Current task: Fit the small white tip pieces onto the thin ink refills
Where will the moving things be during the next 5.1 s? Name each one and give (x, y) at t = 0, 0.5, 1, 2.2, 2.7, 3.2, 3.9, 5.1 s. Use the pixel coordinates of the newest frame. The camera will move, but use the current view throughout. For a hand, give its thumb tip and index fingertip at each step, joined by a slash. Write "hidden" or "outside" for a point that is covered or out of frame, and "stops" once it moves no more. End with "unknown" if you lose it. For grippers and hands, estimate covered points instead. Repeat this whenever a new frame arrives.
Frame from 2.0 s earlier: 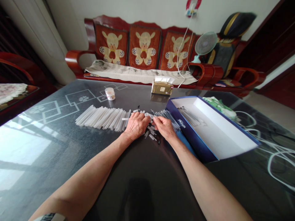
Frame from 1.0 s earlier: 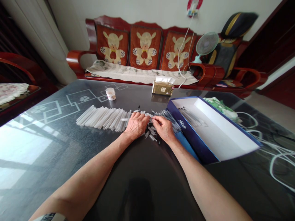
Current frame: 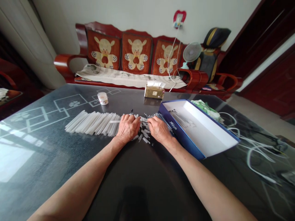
translucent white pen barrel: (124, 122) (125, 112) (140, 113) (143, 122) (144, 121) (128, 113) (129, 116) hidden
left hand: (140, 123)/(140, 118) (135, 111)/(137, 106) (130, 110)/(128, 109) (144, 124)/(140, 125) (147, 122)/(146, 128) (129, 112)/(131, 116) (131, 115)/(131, 115) (123, 119)/(123, 115)
right hand: (150, 123)/(148, 123) (164, 117)/(161, 118) (152, 111)/(150, 116) (148, 114)/(147, 116) (154, 111)/(153, 113) (145, 117)/(143, 116) (153, 125)/(149, 124) (151, 127)/(148, 124)

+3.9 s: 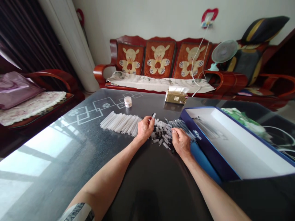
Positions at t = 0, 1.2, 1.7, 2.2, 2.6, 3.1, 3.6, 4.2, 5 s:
translucent white pen barrel: hidden hidden hidden hidden hidden hidden hidden (198, 109) (156, 127)
pile of small white and black pen pieces: (161, 133) (161, 133) (157, 132) (155, 132) (154, 132) (156, 131) (160, 130) (161, 125) (161, 125)
left hand: (153, 119)/(153, 119) (146, 122)/(146, 119) unknown
right hand: (174, 131)/(171, 130) (173, 133)/(170, 130) (160, 146)/(162, 130) (157, 141)/(159, 126) (156, 138)/(158, 124) (160, 135)/(159, 126) (213, 122)/(210, 121) (200, 115)/(198, 115) (173, 124)/(169, 124)

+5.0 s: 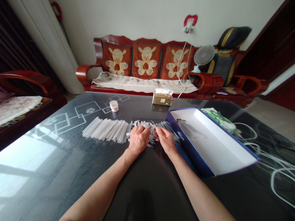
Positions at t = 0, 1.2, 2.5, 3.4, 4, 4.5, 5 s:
translucent white pen barrel: (142, 132) (138, 132) (138, 132) (138, 132) (137, 131) (135, 132) (137, 132)
right hand: (157, 128)/(155, 128) (153, 130)/(152, 131) (153, 131)/(153, 130) (153, 131)/(153, 132) (155, 129)/(155, 129) (151, 133)/(150, 131) (153, 131)/(153, 131)

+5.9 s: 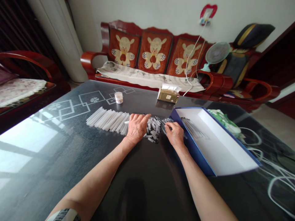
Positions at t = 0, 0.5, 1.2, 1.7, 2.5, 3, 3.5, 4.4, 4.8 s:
translucent white pen barrel: (137, 121) (128, 115) (130, 118) (132, 118) (155, 125) (154, 127) (158, 127) (111, 112) (97, 113)
left hand: (146, 120)/(150, 116) (136, 110)/(132, 109) (136, 112)/(133, 111) (138, 113)/(134, 111) (154, 128)/(153, 130) (155, 129)/(156, 130) (157, 129)/(158, 134) (114, 112)/(114, 112) (102, 111)/(102, 112)
right hand: (167, 125)/(165, 124) (157, 125)/(156, 125) (157, 129)/(158, 132) (167, 126)/(167, 129) (166, 121)/(167, 120) (162, 121)/(161, 121) (168, 118)/(167, 120) (161, 131)/(161, 129) (162, 131)/(160, 130)

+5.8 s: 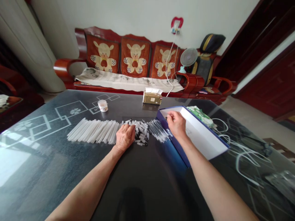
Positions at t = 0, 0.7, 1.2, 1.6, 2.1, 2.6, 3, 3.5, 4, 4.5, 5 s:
translucent white pen barrel: hidden hidden hidden (150, 126) (132, 135) (131, 135) (130, 138) (129, 138) (129, 137) (132, 136) (126, 136)
left hand: (134, 129)/(135, 127) (134, 129)/(134, 127) (135, 129)/(136, 127) (151, 133)/(153, 123) (141, 134)/(140, 131) (142, 135)/(143, 132) (141, 135)/(140, 135) (141, 134)/(140, 133) (140, 134)/(140, 132) (142, 137)/(144, 133) (141, 135)/(140, 135)
right hand: (168, 118)/(166, 117) (171, 123)/(170, 124) (173, 121)/(173, 117) (148, 128)/(149, 127) (148, 131)/(147, 130) (147, 130)/(146, 133) (146, 132)/(145, 132) (154, 129)/(154, 127) (149, 137)/(147, 135) (147, 134)/(145, 135) (149, 134)/(148, 127)

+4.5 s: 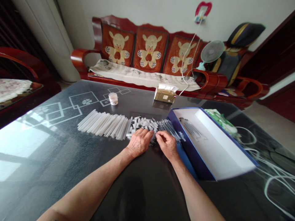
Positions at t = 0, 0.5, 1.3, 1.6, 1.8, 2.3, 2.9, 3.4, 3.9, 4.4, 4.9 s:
translucent white pen barrel: (141, 135) (134, 133) (125, 119) (144, 130) (144, 132) (151, 137) (153, 137) (141, 142) (118, 136) (96, 121) hidden
thin ink refill: hidden (158, 134) (170, 127) hidden hidden hidden hidden hidden hidden hidden hidden
left hand: (151, 137)/(153, 133) (151, 135)/(149, 135) (134, 115)/(132, 114) (134, 124)/(129, 123) (138, 129)/(135, 128) (152, 140)/(152, 147) (155, 139)/(154, 140) (152, 134)/(152, 141) (130, 133)/(131, 133) (104, 118)/(104, 118) (138, 127)/(138, 127)
right hand: (157, 135)/(155, 136) (160, 135)/(159, 128) (175, 128)/(170, 127) (158, 127)/(156, 131) (155, 128)/(155, 130) (156, 132)/(156, 128) (161, 127)/(160, 129) (173, 121)/(171, 121) (151, 131)/(152, 127) (154, 135)/(152, 131) (154, 135)/(151, 131)

